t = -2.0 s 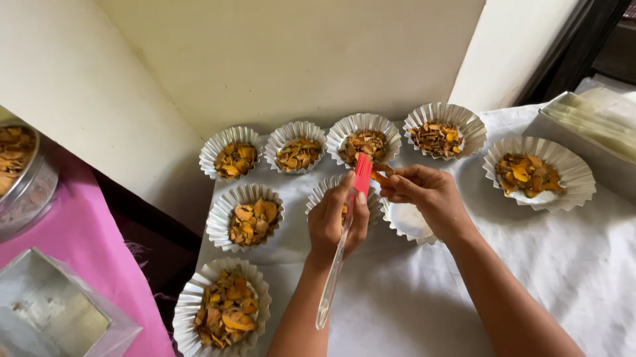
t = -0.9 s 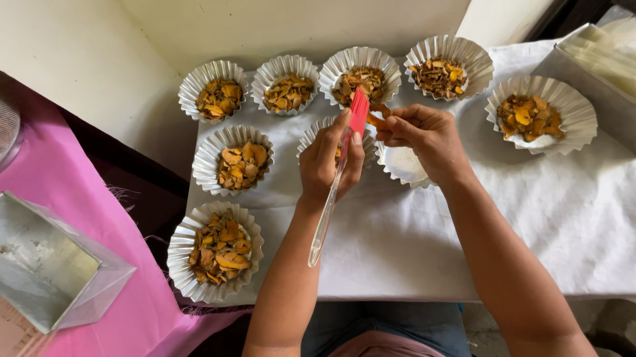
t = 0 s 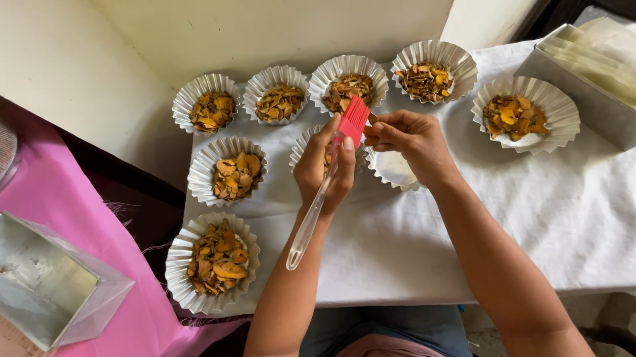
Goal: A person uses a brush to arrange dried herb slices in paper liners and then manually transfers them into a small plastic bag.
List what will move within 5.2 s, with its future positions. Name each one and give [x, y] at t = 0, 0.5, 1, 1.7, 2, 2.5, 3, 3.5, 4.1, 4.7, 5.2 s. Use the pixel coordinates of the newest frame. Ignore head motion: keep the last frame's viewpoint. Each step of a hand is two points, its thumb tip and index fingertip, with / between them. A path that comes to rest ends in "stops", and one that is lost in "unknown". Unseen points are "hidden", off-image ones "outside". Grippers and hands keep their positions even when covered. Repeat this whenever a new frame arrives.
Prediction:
red silicone brush with clear handle: [329, 178] [330, 180] [332, 182] [319, 166] [323, 174] [339, 177] [307, 174] [296, 172] [303, 183] [303, 179] [297, 177]
curved dried turmeric slices: [372, 124] [366, 126] [366, 127] [370, 130] [363, 131] [375, 122] [411, 164] [387, 175] stops
dried turmeric slice: hidden hidden hidden hidden hidden hidden hidden hidden [364, 137] [404, 146] [390, 146]
left hand: [346, 140]/[337, 118] [344, 142]/[338, 121] [347, 144]/[341, 123] [344, 128]/[338, 100] [338, 132]/[331, 113] [353, 143]/[350, 126] [316, 132]/[304, 111] [304, 127]/[289, 110] [326, 146]/[326, 129] [313, 137]/[309, 119] [306, 133]/[300, 118]
right hand: [376, 124]/[373, 122] [375, 127]/[372, 123] [374, 129]/[371, 124] [376, 128]/[375, 125] [375, 130]/[374, 127] [381, 126]/[378, 119] [416, 147]/[415, 138] [334, 171]/[340, 167] [367, 141]/[364, 133] [411, 151]/[410, 143] [326, 181]/[336, 173]

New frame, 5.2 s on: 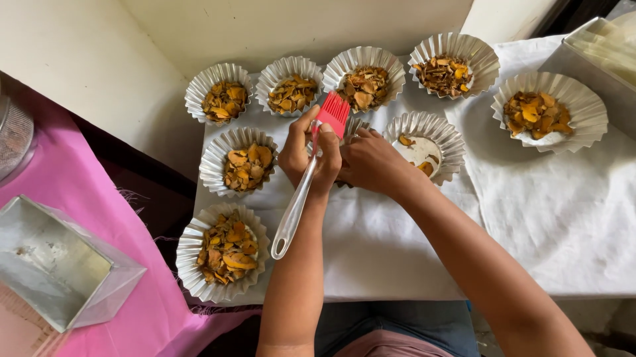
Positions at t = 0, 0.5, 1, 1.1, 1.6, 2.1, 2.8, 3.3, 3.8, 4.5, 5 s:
red silicone brush with clear handle: [311, 169] [306, 170] [336, 177] [327, 175] [305, 170] [305, 171] [312, 175] [315, 171] [303, 170] stops
dried turmeric slice: hidden hidden hidden hidden hidden hidden [367, 132] [394, 118] hidden hidden hidden
left hand: [321, 124]/[316, 109] [319, 127]/[316, 109] [357, 136]/[358, 120] [344, 132]/[345, 118] [315, 127]/[313, 111] [318, 126]/[315, 111] [336, 134]/[336, 118] [331, 130]/[330, 114] [317, 125]/[315, 110] stops
right hand: [337, 174]/[348, 166] [343, 157]/[348, 148] [379, 123]/[382, 120] [396, 127]/[402, 122] [343, 167]/[342, 153] [338, 171]/[349, 167] [366, 136]/[368, 124] [398, 126]/[398, 117] [342, 175]/[347, 163] [340, 177]/[349, 168] [342, 150]/[340, 136]

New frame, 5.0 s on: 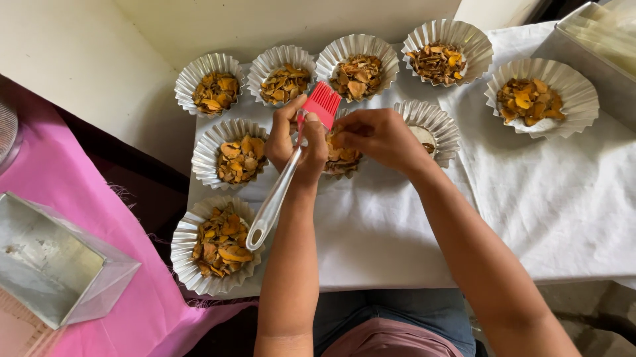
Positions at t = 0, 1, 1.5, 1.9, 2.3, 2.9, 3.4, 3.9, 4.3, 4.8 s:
red silicone brush with clear handle: [294, 160] [307, 161] [300, 162] [303, 163] [297, 159] [296, 157] [295, 156] [314, 164] [307, 159] [295, 157]
dried turmeric slice: hidden hidden hidden [361, 122] [376, 106] hidden hidden hidden hidden hidden
dried turmeric slice: hidden hidden hidden hidden hidden hidden hidden [365, 112] [398, 134] hidden
left hand: [310, 116]/[308, 98] [320, 116]/[318, 99] [311, 116]/[309, 98] [325, 120]/[328, 107] [318, 118]/[318, 102] [312, 116]/[291, 91] [309, 113]/[297, 93] [336, 122]/[336, 110] [324, 117]/[322, 103] [308, 113]/[304, 98]
right hand: [336, 140]/[334, 126] [397, 125]/[396, 108] [356, 139]/[356, 140] [369, 123]/[366, 124] [384, 114]/[384, 112] [335, 156]/[343, 146] [330, 151]/[339, 149] [369, 106]/[365, 109] [402, 111]/[406, 108] [338, 157]/[339, 147]

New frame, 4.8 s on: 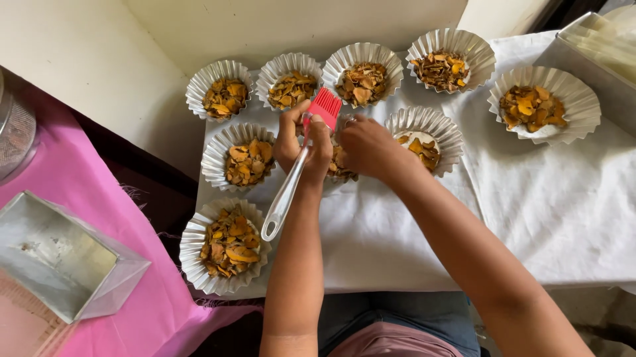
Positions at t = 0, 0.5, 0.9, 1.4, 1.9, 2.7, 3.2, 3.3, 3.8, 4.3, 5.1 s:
red silicone brush with clear handle: [301, 161] [301, 165] [325, 173] [315, 161] [298, 159] [322, 164] [317, 165] [327, 165] [307, 163] [302, 161] [308, 161]
dried turmeric slice: hidden [341, 134] [368, 116] [426, 159] [426, 159] hidden hidden hidden hidden hidden hidden
dried turmeric slice: hidden hidden hidden hidden hidden [374, 122] [372, 112] [375, 109] [426, 140] hidden hidden
left hand: [314, 118]/[311, 104] [313, 120]/[310, 105] [340, 132]/[338, 118] [325, 114]/[317, 99] [308, 114]/[300, 101] [348, 125]/[349, 112] [334, 126]/[335, 112] [348, 129]/[350, 117] [322, 121]/[320, 111] [316, 120]/[313, 106] [338, 127]/[342, 117]
right hand: [343, 161]/[344, 152] [344, 134]/[345, 125] [369, 114]/[371, 111] [418, 139]/[432, 128] [334, 163]/[339, 155] [377, 121]/[373, 116] [381, 109]/[379, 102] [382, 110]/[379, 102] [434, 134]/[438, 120] [331, 175]/[328, 166] [373, 127]/[371, 109]

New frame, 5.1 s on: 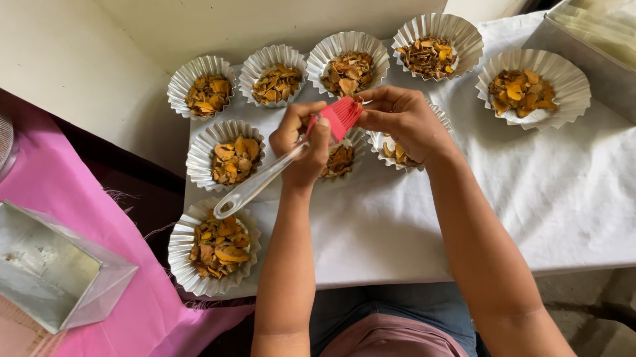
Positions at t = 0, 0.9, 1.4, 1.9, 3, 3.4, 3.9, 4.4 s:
red silicone brush with clear handle: [293, 155] [273, 150] [274, 149] [278, 149] [291, 160] [285, 158] [281, 159] [300, 166]
dried turmeric slice: [358, 103] [416, 127] hidden hidden hidden hidden hidden hidden
left hand: [322, 118]/[325, 108] [300, 115]/[301, 102] [298, 112]/[299, 100] [300, 113]/[300, 98] [301, 112]/[296, 97] [294, 111]/[287, 98] [291, 110]/[285, 96] [320, 121]/[321, 108]
right hand: [359, 117]/[356, 98] [418, 136]/[413, 120] [335, 163]/[333, 150] [329, 156]/[332, 147] [406, 129]/[409, 118] [328, 150]/[320, 134] [328, 146]/[327, 139] [341, 118]/[344, 111]

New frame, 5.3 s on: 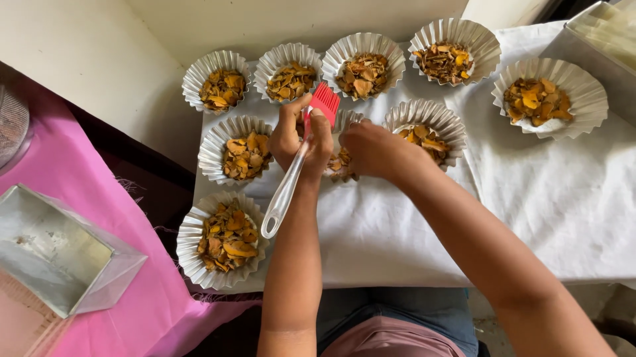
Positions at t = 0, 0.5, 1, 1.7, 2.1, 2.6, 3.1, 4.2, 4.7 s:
red silicone brush with clear handle: [300, 157] [303, 155] [295, 157] [292, 154] [302, 154] [303, 141] [304, 146] [291, 156] [289, 153]
fluted metal cup with herb slices: [339, 147] [339, 147] [339, 147] [339, 147] [339, 147] [347, 148] [351, 163] stops
dried turmeric slice: hidden hidden [352, 129] [384, 101] hidden hidden hidden hidden hidden
left hand: [314, 110]/[311, 97] [316, 108]/[313, 94] [316, 112]/[316, 99] [319, 120]/[324, 108] [323, 115]/[325, 103] [319, 102]/[312, 80] [319, 105]/[316, 85] [329, 123]/[335, 113] [320, 118]/[326, 105]
right hand: [357, 164]/[353, 154] [352, 160]/[352, 152] [353, 135]/[353, 127] [385, 104]/[384, 99] [426, 126]/[427, 110] [350, 195]/[349, 182] [343, 191]/[347, 173] [368, 126]/[365, 118] [409, 139]/[409, 120]

